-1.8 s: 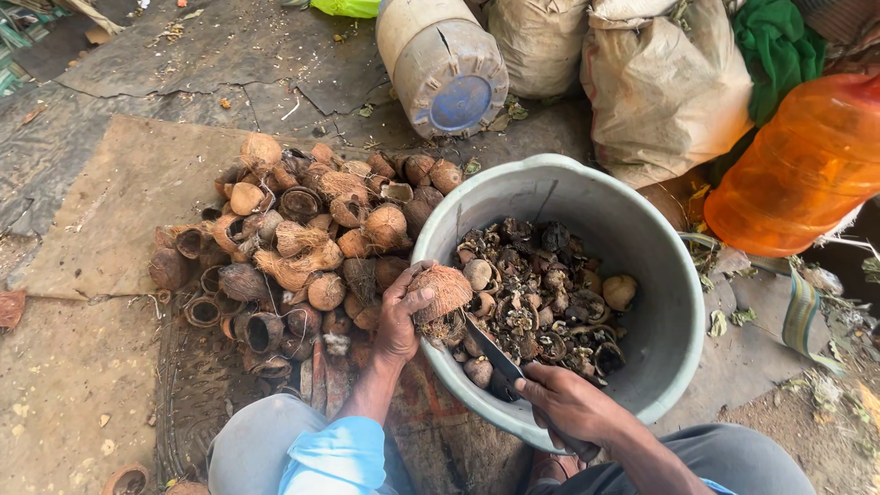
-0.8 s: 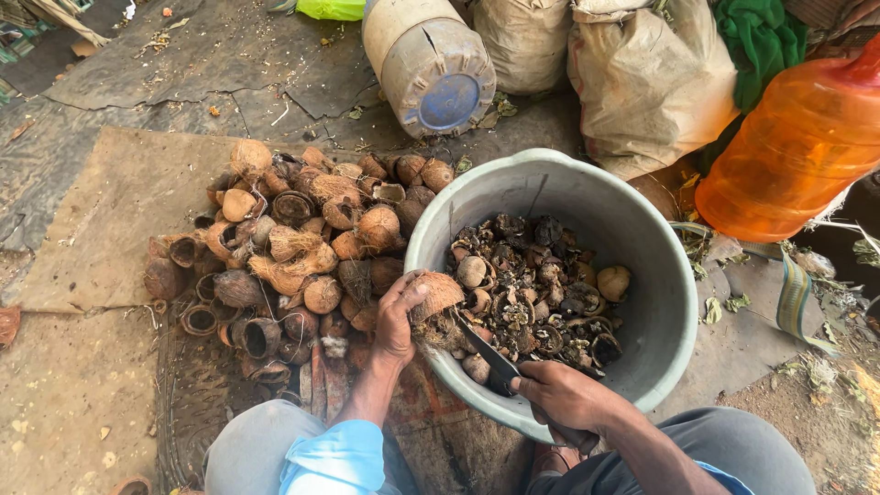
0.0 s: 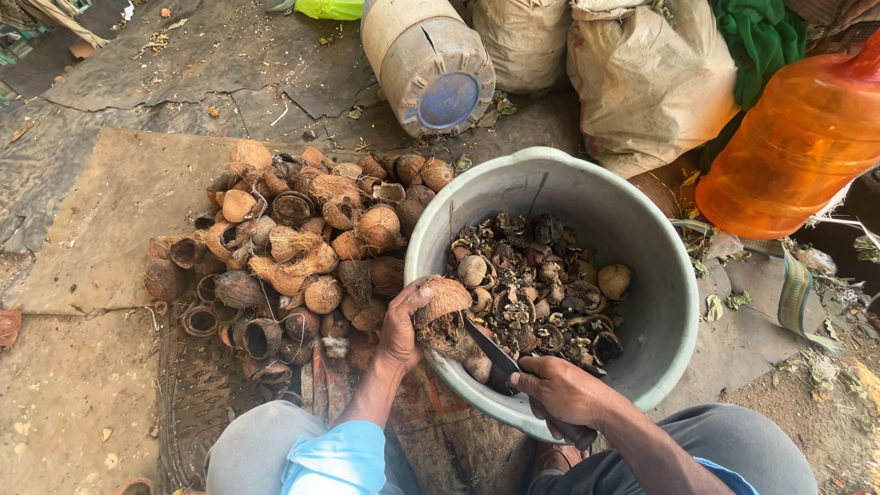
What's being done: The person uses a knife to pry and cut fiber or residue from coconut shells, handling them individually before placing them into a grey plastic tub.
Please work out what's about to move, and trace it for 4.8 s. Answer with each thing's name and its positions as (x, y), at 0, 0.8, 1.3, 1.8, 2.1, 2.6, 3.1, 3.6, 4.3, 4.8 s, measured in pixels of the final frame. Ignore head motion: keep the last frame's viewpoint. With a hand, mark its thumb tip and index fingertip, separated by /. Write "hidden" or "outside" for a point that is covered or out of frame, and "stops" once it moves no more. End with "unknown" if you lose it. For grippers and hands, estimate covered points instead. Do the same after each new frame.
dark-bladed knife: (512, 368) (512, 356) (516, 363) (515, 373) (503, 383) (488, 382) (506, 361) (512, 381) (489, 371) (492, 380)
left hand: (426, 293)/(438, 278) (419, 291)/(433, 284) (415, 295)/(432, 274) (429, 310)/(444, 283) (427, 312)/(444, 288) (406, 293)/(427, 280) (398, 285)/(413, 269) (425, 305)/(450, 285) (416, 294)/(426, 278) (433, 303)/(445, 288)
right hand: (515, 373)/(520, 393) (513, 373)/(526, 372) (521, 370)/(528, 385) (517, 379)/(529, 395) (502, 387)/(502, 400) (487, 382)/(476, 396) (507, 378)/(504, 359) (534, 402)/(511, 373) (494, 387)/(492, 373) (495, 396)/(487, 370)

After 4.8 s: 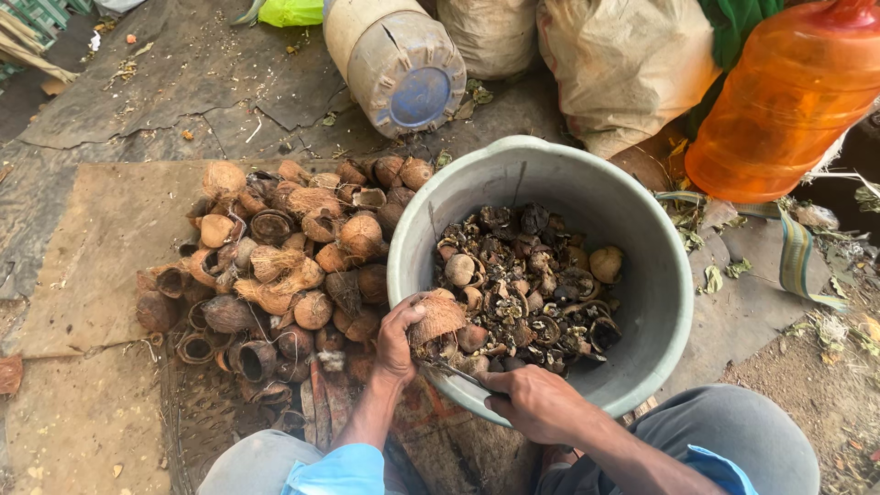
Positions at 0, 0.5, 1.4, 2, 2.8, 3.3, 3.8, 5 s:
dark-bladed knife: (481, 385) (470, 386) (490, 349) (489, 346) (487, 357) (486, 344) (476, 359) (486, 359)
coconut shell with fibrous husk: (436, 320) (436, 324) (423, 318) (431, 323) (430, 329) (428, 328) (429, 338) (414, 344)
left hand: (417, 312)/(430, 294) (417, 312)/(422, 300) (389, 299)/(411, 283) (403, 307)/(418, 285) (401, 310)/(421, 289) (401, 320)/(418, 287) (405, 320)/(431, 294) (388, 324)/(419, 297)
right hand: (485, 402)/(477, 375) (466, 392)/(464, 381) (502, 375)/(497, 343) (501, 373)/(500, 344) (504, 371)/(489, 353) (497, 368)/(493, 341) (478, 377)/(474, 364) (494, 369)/(478, 351)

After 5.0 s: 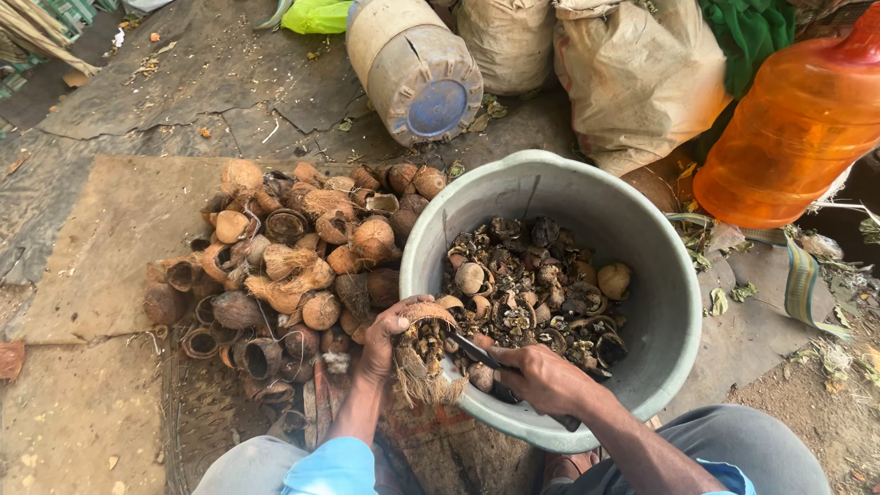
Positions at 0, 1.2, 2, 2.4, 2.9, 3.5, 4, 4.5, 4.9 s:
dark-bladed knife: (495, 363) (481, 373) (489, 371) (483, 368) (483, 385) (478, 368) (505, 342) (502, 336) (501, 353)
coconut shell with fibrous husk: (425, 344) (417, 339) (421, 345) (422, 337) (419, 339) (417, 328) (449, 318) (455, 325) (444, 338)
left hand: (401, 323)/(431, 299) (389, 322)/(423, 296) (398, 331)/(429, 301) (400, 324)/(424, 294) (395, 330)/(427, 299) (380, 311)/(419, 295) (432, 294)/(441, 276) (434, 289)/(450, 288) (428, 301)/(451, 299)
right hand: (503, 374)/(487, 355) (480, 380)/(469, 365) (496, 382)/(483, 369) (476, 378)/(468, 357) (482, 393)/(472, 370) (482, 369)/(461, 363) (514, 350)/(513, 343) (527, 352)/(512, 328) (508, 357)/(497, 344)

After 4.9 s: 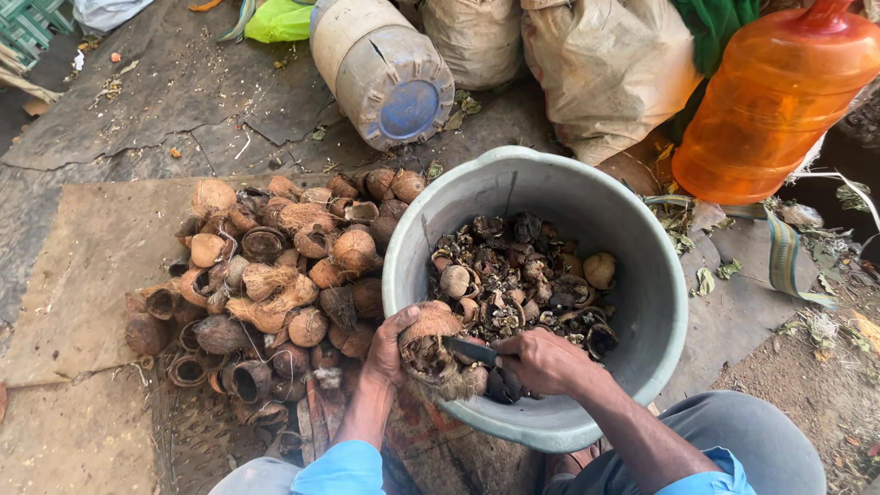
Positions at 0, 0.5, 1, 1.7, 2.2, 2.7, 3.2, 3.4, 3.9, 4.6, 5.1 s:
dark-bladed knife: (492, 356) (486, 349) (477, 347) (479, 357) (499, 341) (492, 344) (500, 323) (526, 309) (541, 328) (507, 313) (510, 292)
coconut shell with fibrous husk: (433, 346) (432, 344) (425, 341) (420, 319) (416, 308) (415, 307) (476, 366) (504, 371) (559, 381) (457, 355) (430, 317)
left hand: (414, 311)/(437, 306) (413, 307)/(431, 306) (405, 304)/(427, 304) (414, 305)/(410, 289) (425, 296)/(395, 285) (419, 298)/(396, 282) (431, 324)/(421, 310) (435, 315)/(430, 313) (453, 328)/(439, 310) (444, 319)/(445, 320) (393, 301)/(419, 293)
right hand: (499, 360)/(487, 347) (495, 355)/(484, 337) (490, 353)/(474, 339) (486, 361)/(488, 357) (516, 350)/(524, 354) (501, 358)/(512, 362) (510, 338)/(513, 337) (518, 337)/(530, 322) (555, 349)/(553, 342) (518, 332)/(523, 327) (514, 322)/(519, 315)

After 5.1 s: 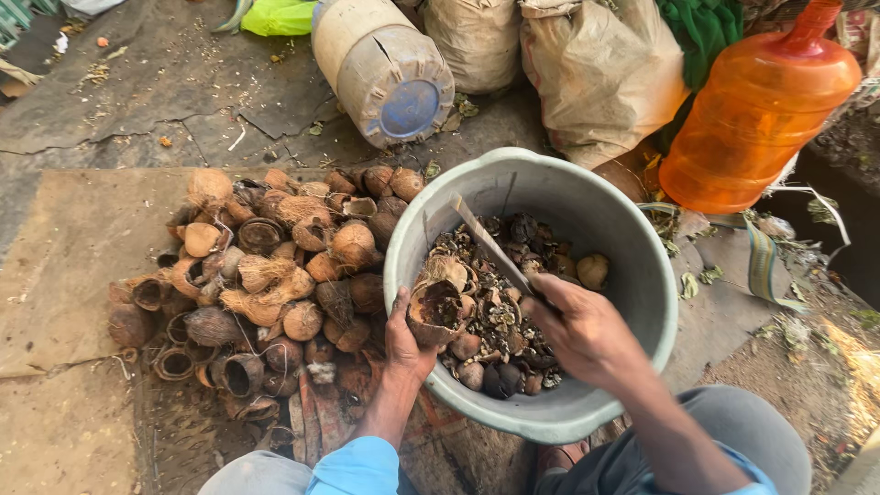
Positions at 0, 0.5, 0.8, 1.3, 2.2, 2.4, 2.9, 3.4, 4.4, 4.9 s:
dark-bladed knife: (523, 282) (510, 351) (503, 355) (480, 353) (490, 356) (497, 353) (471, 365) (470, 355) (463, 347) (494, 328)
coconut shell with fibrous husk: (436, 308) (445, 309) (446, 311) (445, 311) (435, 311) (439, 313) (443, 311) (442, 303) (431, 301) (415, 293)
left hand: (401, 290)/(424, 284) (433, 308)/(431, 280) (429, 314)/(436, 282) (428, 313)/(423, 288) (412, 310)/(417, 277) (418, 310)/(429, 283) (430, 314)/(429, 288) (432, 305)/(420, 284) (408, 295)/(406, 283) (397, 296)/(399, 267)
right hand: (527, 310)/(530, 304) (552, 360)/(515, 341) (540, 364)/(506, 348) (505, 369)/(488, 346) (540, 363)/(498, 349) (538, 361)/(499, 344) (507, 395)/(487, 377) (477, 365)/(465, 341) (477, 368)/(466, 340) (517, 363)/(494, 333)

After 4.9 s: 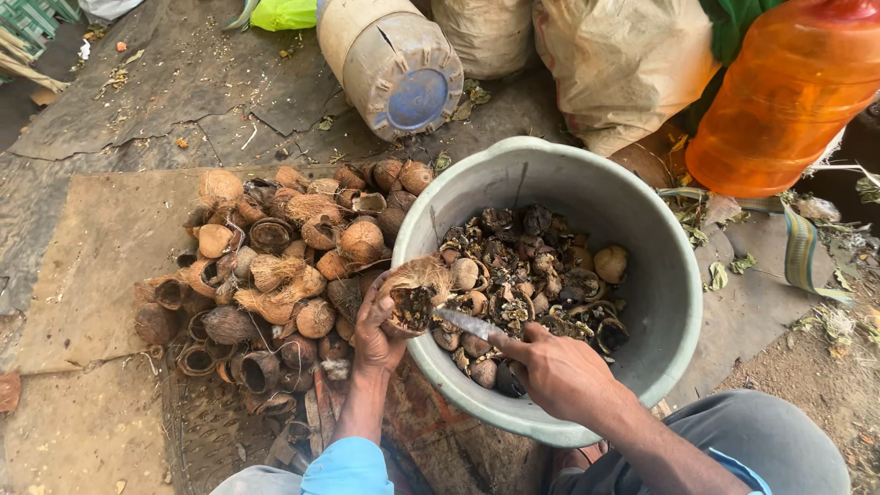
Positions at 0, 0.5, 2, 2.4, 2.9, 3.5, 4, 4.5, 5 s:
dark-bladed knife: (492, 334) (487, 359) (484, 350) (480, 348) (457, 332) (504, 342) (485, 340) (507, 353) (468, 362)
coconut shell with fibrous husk: (411, 298) (435, 312) (426, 310) (426, 313) (414, 297) (412, 299) (419, 294) (428, 304) (433, 299)
left hand: (391, 303)/(395, 271) (417, 322)/(425, 286) (401, 307)/(414, 283) (404, 313)/(415, 284) (390, 298)/(400, 271) (394, 309)/(395, 273) (404, 300)/(402, 274) (413, 318)/(412, 279) (419, 310)/(415, 286)
right hand: (516, 370)/(493, 339) (515, 383)/(493, 366) (514, 370)/(488, 350) (506, 363)/(482, 345) (489, 360)/(464, 327) (521, 363)/(503, 344) (501, 368)/(493, 357) (522, 374)/(511, 355) (497, 385)/(492, 383)

